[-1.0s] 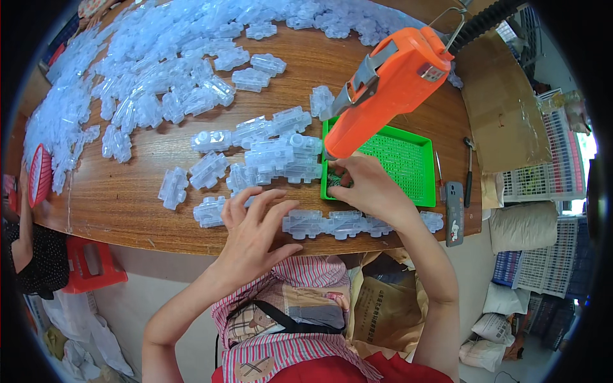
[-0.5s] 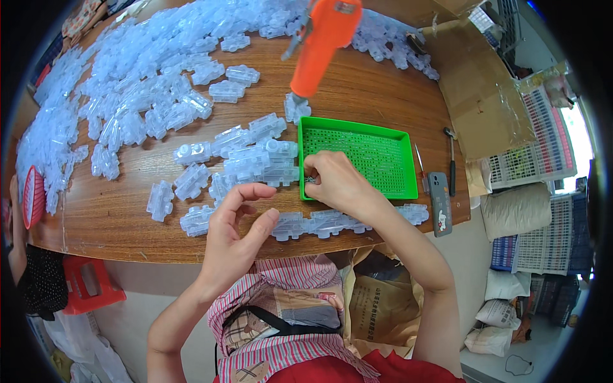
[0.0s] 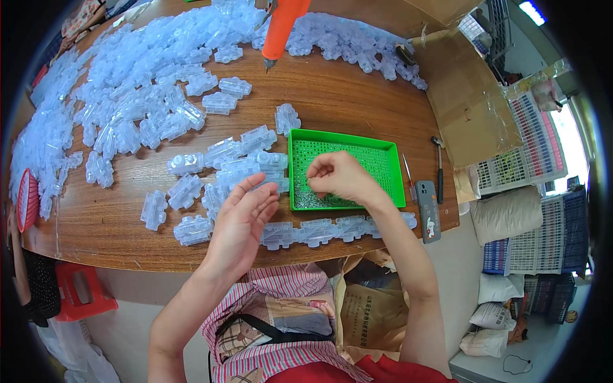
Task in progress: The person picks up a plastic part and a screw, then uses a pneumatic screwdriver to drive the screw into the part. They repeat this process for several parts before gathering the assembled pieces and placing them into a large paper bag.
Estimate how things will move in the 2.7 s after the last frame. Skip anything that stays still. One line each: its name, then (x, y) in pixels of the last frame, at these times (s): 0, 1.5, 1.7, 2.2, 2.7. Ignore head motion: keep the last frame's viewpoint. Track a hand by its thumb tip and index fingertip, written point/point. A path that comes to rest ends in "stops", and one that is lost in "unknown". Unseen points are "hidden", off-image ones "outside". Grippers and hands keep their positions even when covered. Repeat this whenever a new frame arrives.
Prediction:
bunch of small metal screws: hidden (299, 230) (300, 232) (304, 258) (308, 280)
small metal screw: hidden (313, 225) (311, 226) (325, 231) (334, 235)
left hand: (263, 188)/(266, 177) (285, 180)/(324, 166) (282, 180)/(322, 163) (265, 211)/(280, 224) (300, 251)/(316, 257)
right hand: (310, 184)/(311, 180) (325, 230)/(325, 218) (317, 230)/(320, 222) (350, 231)/(354, 224) (337, 239)/(339, 233)

